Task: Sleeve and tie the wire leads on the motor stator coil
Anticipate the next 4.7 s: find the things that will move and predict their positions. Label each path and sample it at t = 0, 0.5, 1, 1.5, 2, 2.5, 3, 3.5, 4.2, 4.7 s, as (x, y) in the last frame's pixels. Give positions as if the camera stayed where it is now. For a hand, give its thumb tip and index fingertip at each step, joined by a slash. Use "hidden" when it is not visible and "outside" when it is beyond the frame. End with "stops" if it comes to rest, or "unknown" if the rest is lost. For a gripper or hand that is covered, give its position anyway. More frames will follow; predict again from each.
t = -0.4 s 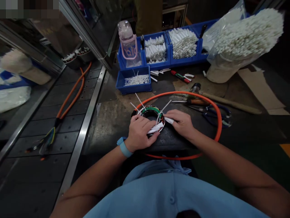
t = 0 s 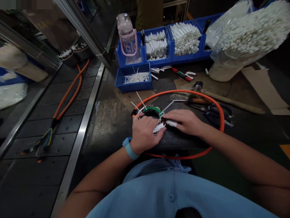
left hand: (164, 129)/(159, 124) (162, 128)/(159, 126) (163, 128)/(161, 123) (156, 135)/(155, 127) (157, 134)/(156, 125) (148, 116)/(156, 105) (151, 116)/(157, 109) (150, 115)/(155, 107) (151, 144)/(153, 128) (159, 138)/(157, 129)
right hand: (169, 123)/(162, 120) (166, 122)/(163, 125) (172, 127)/(161, 118) (173, 125)/(159, 119) (173, 127)/(159, 120) (169, 124)/(158, 118) (169, 124)/(159, 118) (166, 121)/(157, 117) (169, 125)/(158, 116) (202, 97)/(204, 82)

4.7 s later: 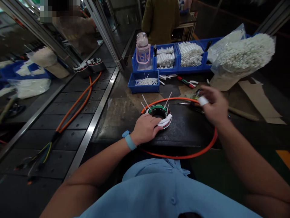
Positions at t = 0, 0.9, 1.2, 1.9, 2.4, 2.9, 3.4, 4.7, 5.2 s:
motor stator with orange cable: (159, 117) (161, 115) (162, 115) (163, 116) (162, 116) (161, 116) (158, 116) (165, 112) (166, 113)
white zip tie: hidden hidden (188, 118) (176, 137) (170, 125) (169, 120) hidden (168, 106) (168, 106)
left hand: (163, 128)/(162, 122) (163, 126)/(166, 115) (164, 126)/(166, 113) (164, 126)/(165, 113) (165, 125)/(168, 115) (165, 125)/(170, 121) (165, 126)/(162, 124) (165, 121)/(160, 121) (166, 122)/(161, 121)

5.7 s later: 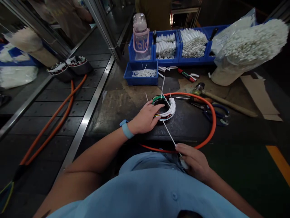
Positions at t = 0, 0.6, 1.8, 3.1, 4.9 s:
motor stator with orange cable: (163, 108) (163, 109) (163, 108) (162, 109) (157, 111)
white zip tie: (169, 134) (166, 133) (162, 123) (160, 119) hidden
left hand: (160, 117)/(166, 107) (160, 118)/(165, 105) (159, 118)/(166, 115) (158, 119)/(159, 117) (155, 123)/(157, 116)
right hand: (183, 160)/(176, 160) (176, 158)/(170, 156) (163, 129)/(166, 125) (160, 116)/(161, 118) unknown

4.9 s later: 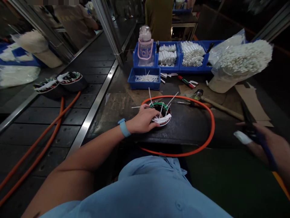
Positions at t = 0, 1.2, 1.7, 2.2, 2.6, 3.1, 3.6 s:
blue-handled scissors: hidden (180, 112) (174, 108) (171, 108) (168, 108) (178, 119) (178, 118)
bunch of white zip tie offcuts: hidden hidden (149, 91) (134, 90) (138, 93) (157, 109) (145, 107)
left hand: (160, 125)/(161, 119) (170, 101)/(174, 93) (150, 97)/(152, 90) (139, 94)/(141, 90) (141, 97)/(143, 97) (161, 113)/(161, 115) (152, 105)/(152, 110)

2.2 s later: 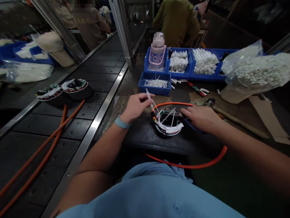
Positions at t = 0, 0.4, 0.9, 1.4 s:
blue-handled scissors: (185, 117) (182, 117) (193, 130) (192, 129)
bunch of white zip tie offcuts: (149, 97) (153, 101) (172, 119) (161, 116)
left hand: (154, 101)/(156, 97) (156, 104)/(157, 105) (176, 123)/(177, 125) (169, 115)/(167, 120)
right hand: (187, 116)/(182, 112) (188, 116)/(183, 114) (199, 131)/(193, 129) (200, 129)/(194, 127)

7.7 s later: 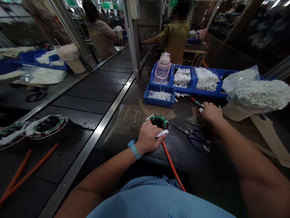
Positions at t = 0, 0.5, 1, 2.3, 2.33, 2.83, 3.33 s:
red and green marker: (194, 115) (185, 124) (170, 152) (195, 152) (196, 146) (195, 109) (195, 109)
left hand: (166, 137)/(164, 133) (168, 142)/(166, 126) (163, 166)/(159, 166) (171, 150)/(176, 140) (167, 141)/(174, 132) (157, 121)/(165, 117) (157, 121)/(163, 117)

